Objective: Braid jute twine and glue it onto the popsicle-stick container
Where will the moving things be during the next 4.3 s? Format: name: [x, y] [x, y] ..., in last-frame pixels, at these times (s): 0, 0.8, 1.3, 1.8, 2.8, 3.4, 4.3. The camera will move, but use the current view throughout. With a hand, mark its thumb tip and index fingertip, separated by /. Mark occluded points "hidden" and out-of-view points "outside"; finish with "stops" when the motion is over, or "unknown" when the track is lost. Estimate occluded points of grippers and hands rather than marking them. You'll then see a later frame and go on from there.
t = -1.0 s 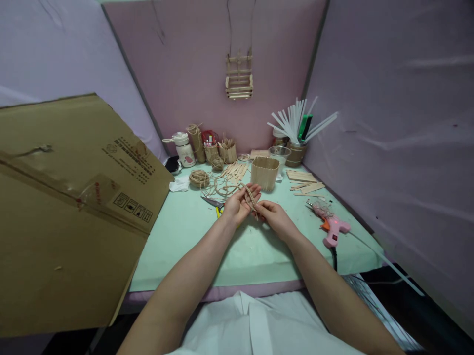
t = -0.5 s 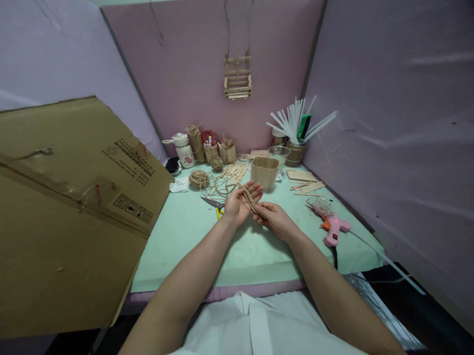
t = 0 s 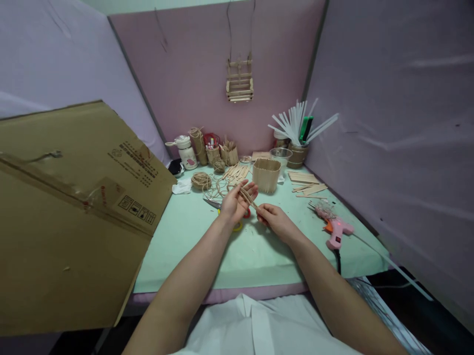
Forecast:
jute twine strands: [248, 198] [246, 198] [259, 200] [261, 200] [256, 201] [256, 204] [250, 208]
left hand: [241, 184]/[246, 180] [214, 181]/[215, 177] [214, 179]/[215, 177] [212, 175]/[215, 176] [207, 173]/[206, 177] [208, 173]/[205, 177] [209, 174]/[202, 171]
right hand: [256, 207]/[259, 217] [275, 208]/[279, 219] [297, 211]/[305, 226] [300, 214]/[311, 230] [299, 218]/[309, 231] [297, 223]/[306, 234] [287, 230]/[295, 238]

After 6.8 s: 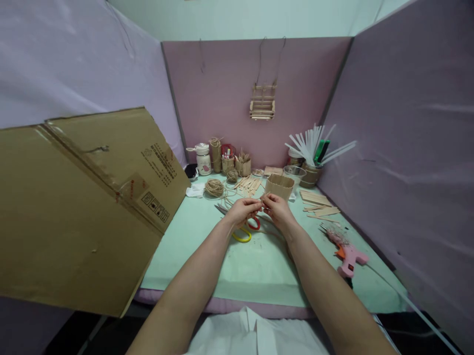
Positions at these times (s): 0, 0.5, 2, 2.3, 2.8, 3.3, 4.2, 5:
left hand: [264, 204]/[263, 205] [267, 206]/[266, 207] [259, 205]/[263, 205] [261, 201]/[260, 204] [257, 200]/[258, 202] stops

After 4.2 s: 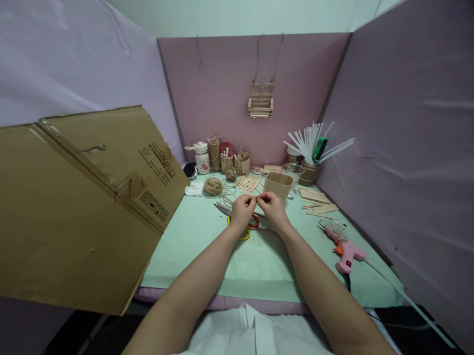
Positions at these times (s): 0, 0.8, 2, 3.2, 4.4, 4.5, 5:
jute twine strands: [256, 201] [254, 202] [267, 206] [261, 202] stops
left hand: [254, 199]/[257, 203] [255, 197]/[254, 201] [267, 207]/[268, 213] [259, 202]/[261, 202] stops
right hand: [258, 198]/[257, 200] [256, 199]/[256, 200] [268, 193]/[268, 196] [264, 195]/[260, 195] [259, 200]/[255, 201] [260, 197]/[258, 200] [260, 196]/[261, 198]

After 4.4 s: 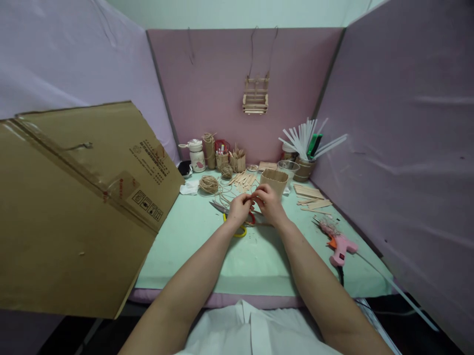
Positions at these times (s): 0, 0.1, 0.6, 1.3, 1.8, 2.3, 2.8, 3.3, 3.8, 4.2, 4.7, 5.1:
jute twine strands: [253, 199] [254, 199] [256, 199] [257, 199] [255, 199] [253, 198] [253, 197] [253, 199] [250, 202] [254, 199] [256, 201] [264, 202]
left hand: [251, 201]/[255, 200] [252, 201]/[256, 199] [253, 202]/[258, 199] [257, 201]/[258, 202] [255, 198]/[255, 199] [252, 197]/[253, 200] [251, 197]/[253, 198] [253, 198]/[254, 199] [251, 195]/[250, 197] [255, 198]/[255, 198] [255, 202]/[256, 204] [263, 206]/[262, 209]
right hand: [255, 197]/[251, 199] [256, 195]/[254, 198] [256, 194]/[257, 196] [256, 193]/[259, 193] [256, 191]/[256, 194] [256, 193]/[256, 194] [255, 194]/[253, 195] [256, 195]/[255, 197] [252, 197]/[251, 197] [254, 193]/[256, 195] [256, 193]/[258, 196] [265, 190]/[266, 194]

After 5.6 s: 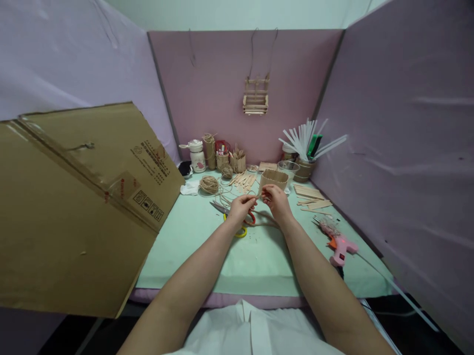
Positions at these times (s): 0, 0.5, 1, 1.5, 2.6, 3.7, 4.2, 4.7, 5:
jute twine strands: [258, 198] [264, 203] [252, 197] [254, 199] [254, 198] [252, 199] [250, 198] [245, 205] [245, 204]
left hand: [257, 199]/[258, 198] [263, 206]/[265, 206] [250, 198]/[253, 197] [252, 200]/[256, 200] [254, 198]/[254, 200] [254, 197]/[252, 198] [253, 196]/[250, 196] stops
right hand: [265, 187]/[264, 188] [265, 187]/[266, 193] [256, 197]/[250, 196] [257, 194]/[255, 198] [254, 193]/[255, 197] [252, 194]/[252, 198] stops

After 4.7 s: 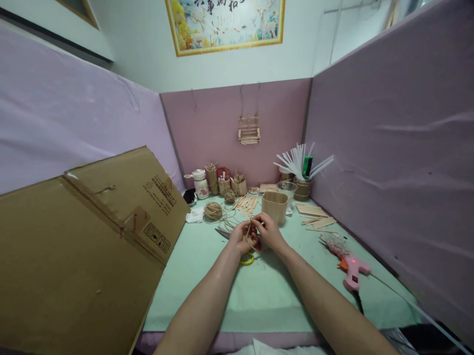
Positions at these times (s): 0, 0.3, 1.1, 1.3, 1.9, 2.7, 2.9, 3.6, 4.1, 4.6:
jute twine strands: [250, 230] [250, 229] [259, 226] [261, 227] [264, 224] [261, 222] [260, 222] [271, 231] [254, 218] [256, 222]
left hand: [253, 222]/[252, 223] [253, 220]/[252, 220] [263, 224]/[259, 225] [265, 229]/[262, 232] [265, 227]/[264, 225] [265, 222]/[263, 223] [265, 223]/[263, 227] [273, 231]/[272, 234] [255, 220]/[256, 222] [254, 224]/[258, 224]
right hand: [253, 220]/[253, 223] [254, 219]/[253, 222] [257, 218]/[261, 220] [260, 216]/[264, 220] [268, 208]/[270, 212] [260, 210]/[259, 219] [258, 216]/[257, 220] [265, 213]/[266, 221] [260, 220]/[252, 219] [259, 218]/[258, 222]

